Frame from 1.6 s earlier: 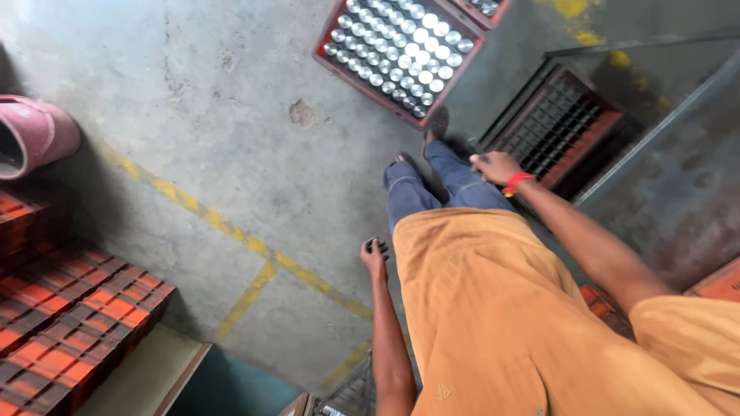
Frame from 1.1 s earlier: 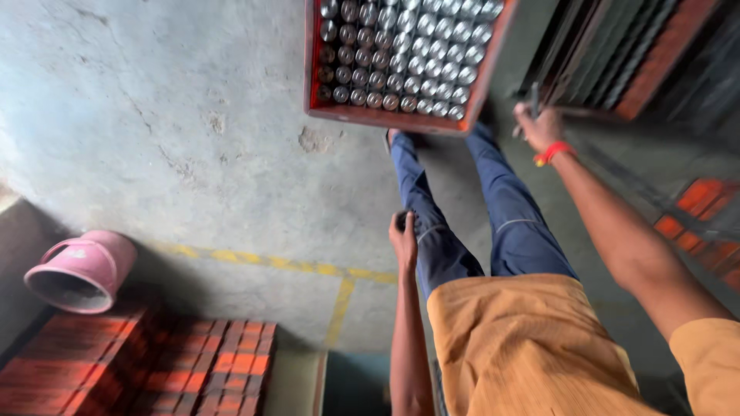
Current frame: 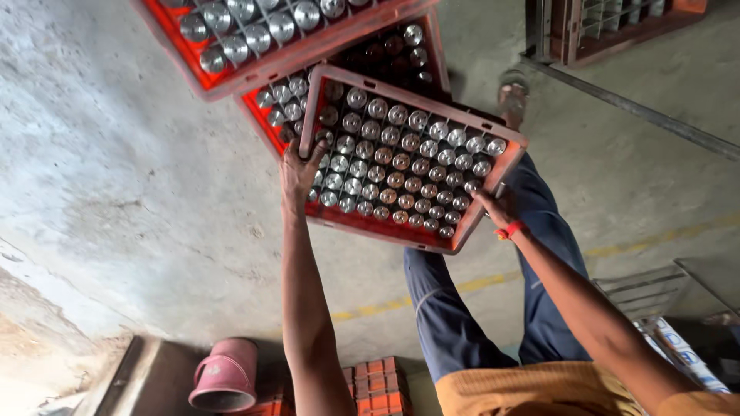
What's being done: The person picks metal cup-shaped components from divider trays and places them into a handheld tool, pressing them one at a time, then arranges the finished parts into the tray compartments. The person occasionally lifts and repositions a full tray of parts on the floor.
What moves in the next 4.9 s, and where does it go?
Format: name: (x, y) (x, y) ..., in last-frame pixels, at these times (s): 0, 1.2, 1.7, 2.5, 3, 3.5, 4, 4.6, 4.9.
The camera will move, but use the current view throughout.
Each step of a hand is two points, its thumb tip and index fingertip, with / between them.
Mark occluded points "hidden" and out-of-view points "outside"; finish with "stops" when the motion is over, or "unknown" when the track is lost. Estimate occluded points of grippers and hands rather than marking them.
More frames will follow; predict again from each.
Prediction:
red divider tray full of metal cups: (405, 162) outside outside outside outside outside outside outside outside
mostly empty red divider tray: (624, 23) (624, 23) (624, 23) (624, 23) (624, 23) outside outside outside outside
left hand: (326, 137)/(307, 137) outside/(669, 47) unknown
right hand: (461, 180)/(466, 182) outside outside outside unknown

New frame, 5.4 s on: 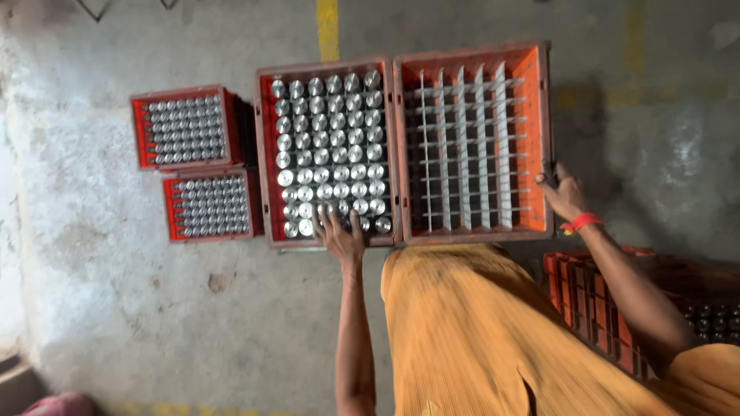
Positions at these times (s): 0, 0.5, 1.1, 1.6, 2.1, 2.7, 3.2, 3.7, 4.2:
metal pin tool with rod handle: (550, 176) (493, 227) (479, 259) (475, 273) (511, 245) (506, 240) (522, 257) (530, 231) (495, 233)
shiny metal cup component: (383, 224) (383, 224) (383, 224) (392, 229) (401, 219) (482, 254) (506, 274) (449, 250) (425, 225)
left hand: (353, 209)/(331, 201) (365, 231)/(372, 208) (389, 237)/(396, 219) (396, 241)/(389, 232) (424, 226)/(414, 222) (494, 265)/(475, 247) (515, 286)/(501, 265) (455, 262)/(435, 232) (408, 239)/(413, 227)
right hand: (526, 167)/(541, 151) (485, 208)/(474, 219) (470, 260)/(463, 254) (458, 281)/(460, 265) (493, 254)/(493, 245) (495, 266)/(486, 230) (531, 281)/(508, 243) (525, 236)/(516, 226) (493, 239)/(489, 228)

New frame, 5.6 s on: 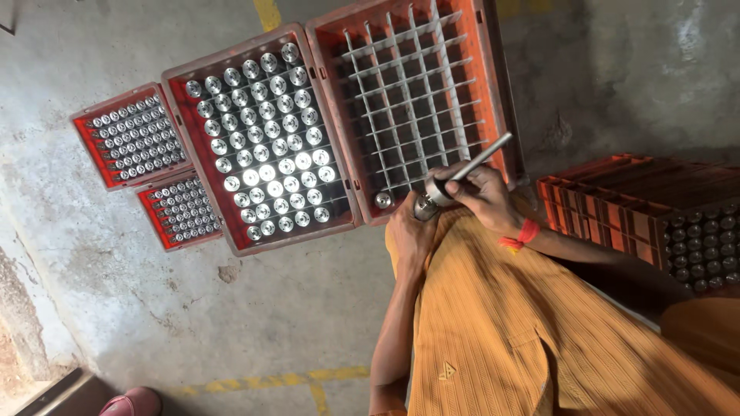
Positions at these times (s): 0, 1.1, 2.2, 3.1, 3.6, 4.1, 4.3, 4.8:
metal pin tool with rod handle: (454, 178) (467, 177) (446, 176) (489, 158) (465, 173) (453, 179) (443, 176) (462, 175)
shiny metal cup component: (425, 207) (400, 194) stops
shiny metal cup component: (326, 174) (326, 174) (418, 207) (418, 192) stops
shiny metal cup component: (320, 157) (320, 157) (320, 157) (320, 157) (321, 155) (331, 180) (399, 202) (437, 204)
left hand: (439, 207)/(424, 207) (370, 197)/(366, 191) (432, 206)/(417, 201) (409, 198)/(411, 190) (339, 155)/(315, 138) (368, 177)/(360, 173) (413, 202)/(402, 196) (459, 209)/(441, 193)
right hand: (448, 186)/(440, 179) (463, 179)/(457, 172) (439, 181)/(431, 174) (482, 162)/(477, 155) (457, 174)/(454, 164) (443, 183)/(438, 176) (438, 182)/(430, 175) (456, 181)/(447, 174)

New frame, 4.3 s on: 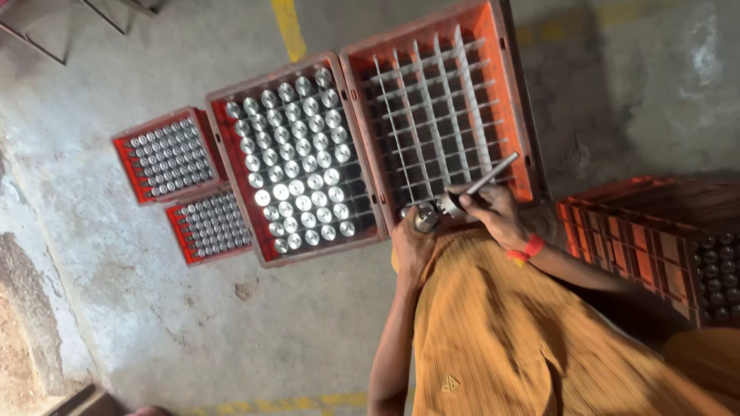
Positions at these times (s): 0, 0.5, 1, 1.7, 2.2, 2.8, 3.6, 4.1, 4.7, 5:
metal pin tool with rod handle: (467, 194) (485, 193) (529, 169) (491, 198) (468, 202) (489, 199) (525, 193) (506, 206) (468, 202) (486, 214)
shiny metal cup component: (425, 217) (464, 220) (452, 220) hidden hidden (469, 197) stops
shiny metal cup component: (342, 153) (342, 153) (342, 153) (346, 154) (409, 212) (466, 225) (487, 194) stops
shiny metal cup component: (338, 135) (338, 135) (338, 135) (338, 135) (338, 135) (338, 135) (338, 135) (331, 147) (441, 228) (466, 233)
left hand: (437, 219)/(426, 213) (484, 226)/(465, 210) (457, 217)/(456, 207) (360, 153)/(339, 141) (429, 210)/(420, 208) (485, 233)/(470, 214) (377, 184)/(371, 172) (348, 144)/(324, 136) (456, 232)/(442, 225) (485, 238)/(472, 217)
right hand: (462, 200)/(454, 193) (480, 199)/(470, 192) (520, 167)/(514, 159) (481, 202)/(478, 188) (461, 205)/(454, 199) (483, 208)/(475, 202) (517, 194)/(513, 185) (497, 208)/(496, 198) (463, 207)/(455, 199) (481, 226)/(471, 215)

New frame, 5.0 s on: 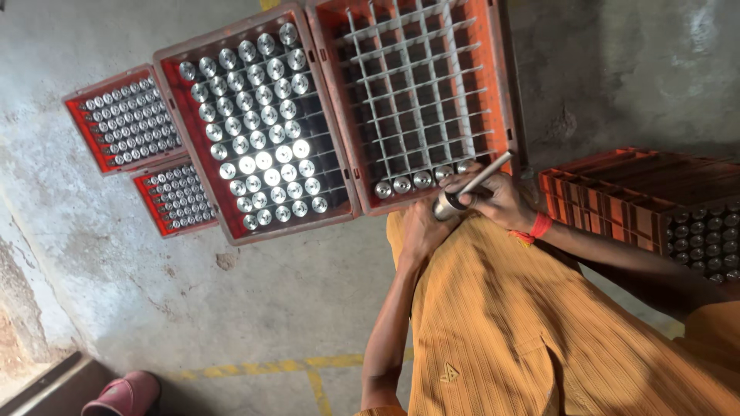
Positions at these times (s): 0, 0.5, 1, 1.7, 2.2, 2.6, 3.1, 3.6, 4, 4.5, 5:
metal pin tool with rod handle: (466, 190) (556, 137) (533, 159) (501, 183) (443, 179) (456, 183) (499, 142) (489, 171) (482, 181) (494, 192) (448, 174)
shiny metal cup component: (444, 209) (487, 165) stops
shiny metal cup component: (299, 83) (299, 83) (299, 83) (281, 123) (413, 203) (431, 209) (397, 186) (381, 170) stops
shiny metal cup component: (296, 60) (296, 60) (296, 60) (296, 60) (296, 60) (296, 60) (296, 60) (296, 60) (296, 60) (277, 89) (418, 198)
left hand: (464, 214)/(452, 191) (479, 189)/(479, 160) (335, 137)/(333, 128) (301, 131)/(277, 117) (427, 206)/(413, 195) (452, 213)/(435, 200) (409, 196)/(387, 171) (381, 197)/(386, 170) (316, 94)/(310, 75) (304, 93)/(273, 78) (434, 205)/(421, 198)
right hand: (460, 202)/(451, 190) (545, 143)/(541, 132) (524, 166)/(521, 151) (493, 187)/(489, 177) (437, 185)/(429, 175) (451, 193)/(442, 185) (494, 149)/(486, 142) (483, 180)/(479, 168) (474, 189)/(474, 173) (485, 194)/(484, 180) (441, 179)/(434, 170)

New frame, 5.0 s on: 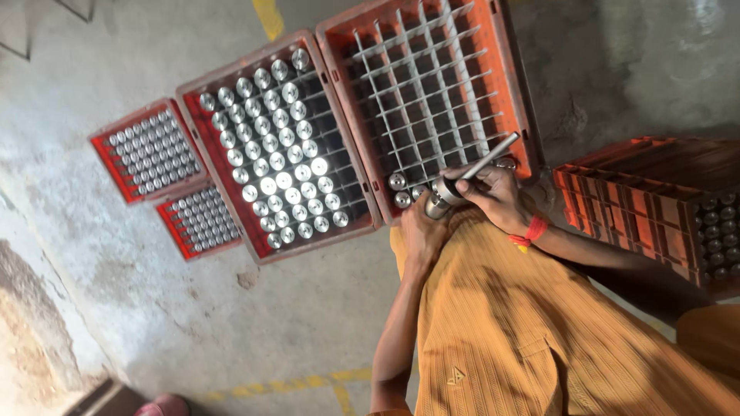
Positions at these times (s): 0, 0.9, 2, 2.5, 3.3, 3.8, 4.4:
metal pin tool with rod handle: (465, 179) (520, 158) (518, 194) (462, 185) (532, 144) (506, 176) (479, 185)
shiny metal cup component: (437, 205) (416, 175) stops
shiny metal cup component: (301, 59) (301, 59) (267, 117) (438, 212) (436, 170) stops
shiny metal cup component: (333, 201) (333, 201) (333, 201) (333, 201) (333, 201) (333, 201) (306, 217)
left hand: (453, 211)/(439, 205) (396, 184)/(399, 170) (283, 129)/(258, 106) (464, 217)/(441, 208) (429, 201)/(438, 164) (354, 208)/(328, 198) (334, 202)/(323, 202)
right hand: (459, 185)/(450, 176) (510, 167)/(507, 155) (508, 199)/(505, 186) (456, 190)/(448, 182) (524, 154)/(519, 141) (499, 179)/(494, 172) (471, 191)/(465, 183)

